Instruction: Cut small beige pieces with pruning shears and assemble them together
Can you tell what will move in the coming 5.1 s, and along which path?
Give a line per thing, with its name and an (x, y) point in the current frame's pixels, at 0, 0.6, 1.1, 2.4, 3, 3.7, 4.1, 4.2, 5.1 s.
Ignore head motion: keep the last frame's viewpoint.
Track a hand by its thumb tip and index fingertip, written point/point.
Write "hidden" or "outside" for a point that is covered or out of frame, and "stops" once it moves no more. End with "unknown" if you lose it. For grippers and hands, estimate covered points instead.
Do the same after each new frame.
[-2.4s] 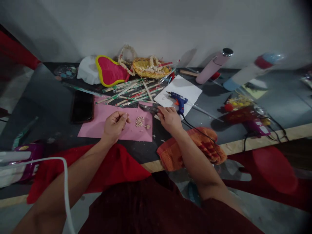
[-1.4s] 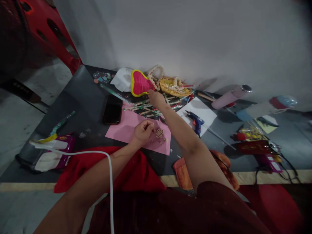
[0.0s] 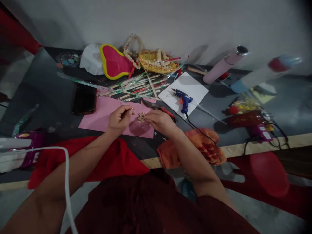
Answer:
small beige stick piece: (133, 109) (137, 115) (137, 118) stops
left hand: (132, 112)/(134, 110) (136, 117)/(137, 115) (137, 119)/(140, 117) (141, 122)/(141, 121) (141, 122)/(142, 120) (141, 122)/(142, 121) (140, 123)/(141, 118) (139, 122)/(140, 120) (138, 121)/(138, 120)
right hand: (148, 120)/(143, 119) (146, 121)/(145, 120) (143, 121)/(143, 124) (144, 121)/(141, 121) (144, 121)/(142, 120) (144, 121)/(142, 120) (144, 120)/(144, 121) (143, 120)/(144, 122) (142, 120)/(142, 122)

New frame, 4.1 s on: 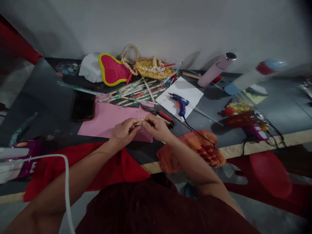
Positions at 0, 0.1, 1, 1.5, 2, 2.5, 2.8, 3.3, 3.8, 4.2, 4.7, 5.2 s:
pruning shears with red and black handles: (156, 112) (156, 112) (156, 112) (156, 112) (156, 112) (156, 113) (156, 112) (159, 101) (148, 115) (145, 115) stops
small beige stick piece: (139, 124) (139, 124) (137, 123) (137, 123) (138, 121) (134, 117) (133, 117) (130, 112) (126, 111) (128, 114) (129, 115) (129, 116)
left hand: (139, 127)/(139, 122) (138, 126)/(139, 124) (137, 125)/(137, 124) (136, 124)/(137, 123) (136, 123)/(136, 121) (133, 119)/(133, 118) (133, 118)/(132, 118) (130, 114)/(129, 116) (127, 112)/(125, 114) (131, 114)/(128, 117) (131, 114)/(128, 117) (129, 115)/(130, 121)
right hand: (143, 124)/(143, 125) (142, 124)/(143, 126) (140, 124)/(141, 126) (141, 124)/(141, 126) (144, 125)/(141, 125) (158, 118)/(160, 116) (159, 115)/(161, 116) (155, 116)/(157, 112) (154, 123)/(147, 119) (151, 125)/(146, 118) (148, 125)/(146, 111) (147, 124)/(145, 113)

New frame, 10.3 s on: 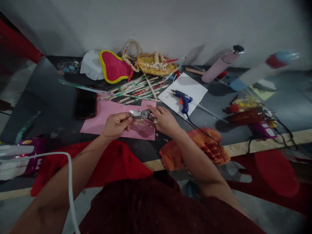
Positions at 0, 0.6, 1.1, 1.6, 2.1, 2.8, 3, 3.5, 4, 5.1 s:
pruning shears with red and black handles: (147, 114) (148, 115) (149, 115) (149, 116) (149, 114) (149, 114) (148, 114) (147, 116) (148, 119) (164, 104)
small beige stick piece: (132, 117) (133, 115) (133, 119) (132, 119) (132, 116) (132, 114) (132, 116) (132, 118) (133, 126) (140, 121)
left hand: (134, 118)/(136, 121) (134, 116)/(135, 118) (134, 120)/(134, 124) (134, 120)/(135, 124) (134, 117)/(135, 120) (134, 114)/(135, 119) (134, 116)/(134, 121) (135, 118)/(136, 123) (135, 129)/(134, 135) (140, 124)/(141, 124)
right hand: (152, 121)/(148, 106) (152, 122)/(148, 109) (154, 120)/(149, 105) (153, 120)/(147, 108) (153, 120)/(149, 106) (153, 120)/(149, 108) (153, 120)/(149, 105) (152, 121)/(146, 108) (152, 123)/(145, 109) (160, 111)/(165, 100)

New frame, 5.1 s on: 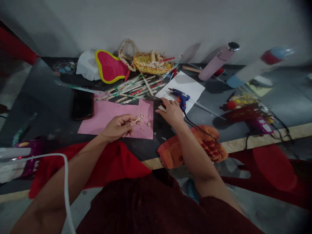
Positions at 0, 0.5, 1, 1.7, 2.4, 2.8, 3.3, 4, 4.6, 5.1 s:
small beige stick piece: (136, 120) (138, 121) (139, 122) (132, 115) (134, 117) (137, 120) (136, 119) (134, 117) stops
left hand: (136, 123)/(138, 123) (137, 123)/(140, 123) (133, 123)/(139, 123) (130, 118)/(132, 115) (133, 119)/(135, 117) (136, 120)/(138, 119) (135, 120)/(138, 119) (134, 118)/(135, 117) stops
right hand: (157, 110)/(162, 98) (142, 120)/(141, 129) (141, 122)/(140, 129) (148, 118)/(144, 118) (149, 114)/(151, 119) (141, 123)/(139, 121) (146, 117)/(145, 122) (156, 115)/(152, 113) (147, 121)/(147, 121) (148, 119)/(142, 116)

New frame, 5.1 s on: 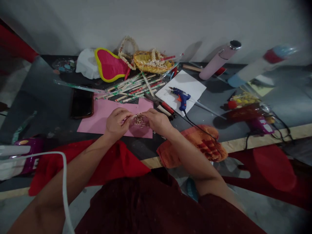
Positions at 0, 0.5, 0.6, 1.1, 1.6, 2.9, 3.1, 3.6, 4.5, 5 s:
small beige stick piece: (133, 116) (133, 117) (133, 117) (134, 117) (137, 120) (137, 120) (137, 120) (138, 122) (137, 119) (136, 119)
left hand: (133, 117)/(134, 115) (133, 117)/(134, 116) (133, 117)/(134, 116) (133, 117)/(134, 116) (137, 121)/(137, 119) (139, 122)/(140, 122) (139, 122)/(140, 122) (139, 124)/(140, 123) (138, 122)/(139, 119) (137, 121)/(138, 119)
right hand: (147, 118)/(141, 115) (149, 125)/(149, 125) (147, 123)/(146, 123) (148, 120)/(144, 120) (146, 117)/(143, 118) (141, 121)/(139, 120) (142, 121)/(140, 121) (142, 123)/(140, 123) (141, 119)/(141, 121) (140, 119)/(139, 121)

